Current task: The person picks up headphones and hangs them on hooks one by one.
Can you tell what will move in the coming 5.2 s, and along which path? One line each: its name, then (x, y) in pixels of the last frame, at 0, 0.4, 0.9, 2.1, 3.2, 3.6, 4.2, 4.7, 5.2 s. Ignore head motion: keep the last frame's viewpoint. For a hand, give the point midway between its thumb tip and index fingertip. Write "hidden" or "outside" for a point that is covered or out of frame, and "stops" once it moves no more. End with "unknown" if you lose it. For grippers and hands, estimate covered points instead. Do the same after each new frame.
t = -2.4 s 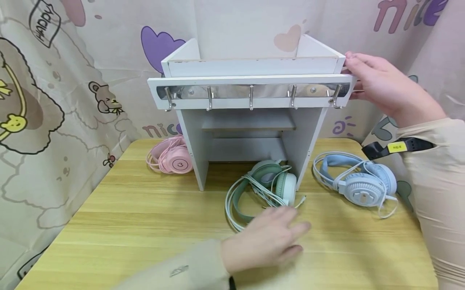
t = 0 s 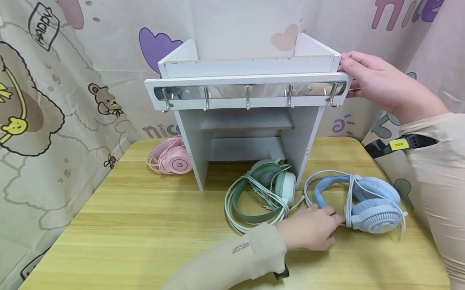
light blue headphones: (357, 201) (357, 219) (359, 219) (362, 220) (368, 225) (369, 231) (367, 233) stops
left hand: (337, 235) (331, 244) (318, 209) (318, 214) (323, 211) (323, 204) (320, 210) (324, 194) (324, 191)
right hand: (335, 60) (336, 61) (336, 61) (326, 54) (343, 73) (341, 75) stops

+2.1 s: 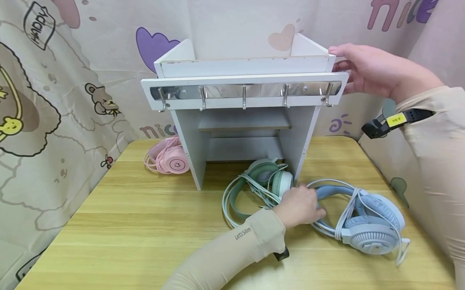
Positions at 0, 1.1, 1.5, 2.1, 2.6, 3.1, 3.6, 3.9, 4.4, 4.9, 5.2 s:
light blue headphones: (357, 219) (363, 224) (363, 230) (361, 231) (361, 234) (361, 233) (347, 227) (344, 227) (342, 227) stops
left hand: (315, 213) (320, 211) (320, 203) (317, 210) (321, 194) (321, 190) (314, 179) (319, 182) (311, 180) (310, 183) (310, 184)
right hand: (322, 54) (339, 73) (336, 75) (339, 77) (337, 79) stops

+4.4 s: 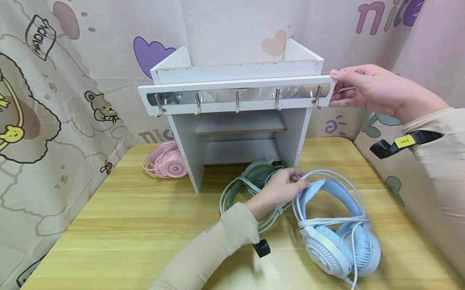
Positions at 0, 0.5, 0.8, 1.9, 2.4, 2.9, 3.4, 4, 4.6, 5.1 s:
light blue headphones: (336, 226) (335, 226) (334, 228) (327, 228) (321, 215) (307, 198) (296, 184) (289, 169) (292, 160) (294, 152)
left hand: (305, 180) (304, 183) (304, 184) (306, 186) (300, 176) (287, 159) (275, 144) (268, 128) (275, 116) (275, 107)

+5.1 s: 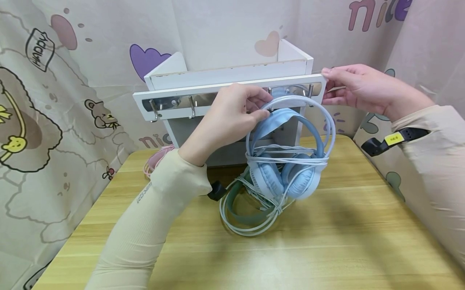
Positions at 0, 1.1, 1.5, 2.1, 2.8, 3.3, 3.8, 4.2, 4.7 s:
left hand: (267, 107) (267, 114) (267, 115) (265, 125) (249, 149) (233, 180) (221, 202) (215, 208) (218, 211)

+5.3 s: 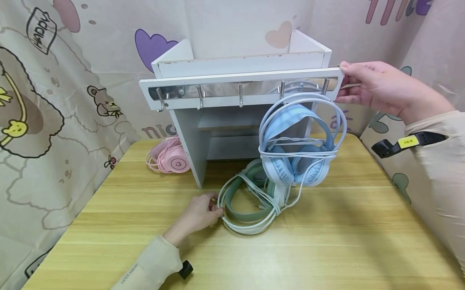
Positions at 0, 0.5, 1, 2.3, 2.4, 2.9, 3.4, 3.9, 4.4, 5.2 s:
green headphones: (254, 197) (249, 199) (238, 201) (231, 206) (231, 206) (231, 206) (227, 204) (228, 204) (226, 202) (219, 201)
left hand: (217, 207) (207, 204) (196, 197) (188, 217) (189, 220) (188, 218) (182, 200) (184, 208) (178, 195) (179, 175)

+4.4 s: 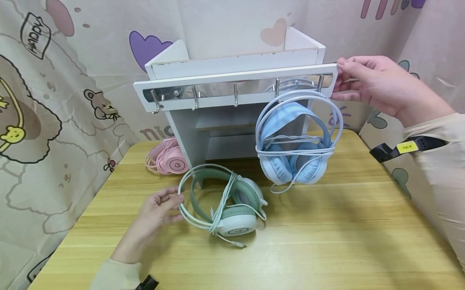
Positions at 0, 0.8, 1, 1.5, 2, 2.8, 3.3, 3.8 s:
left hand: (177, 196) (177, 177) (180, 176) (189, 171) (196, 166) (197, 163) (196, 166) (193, 171)

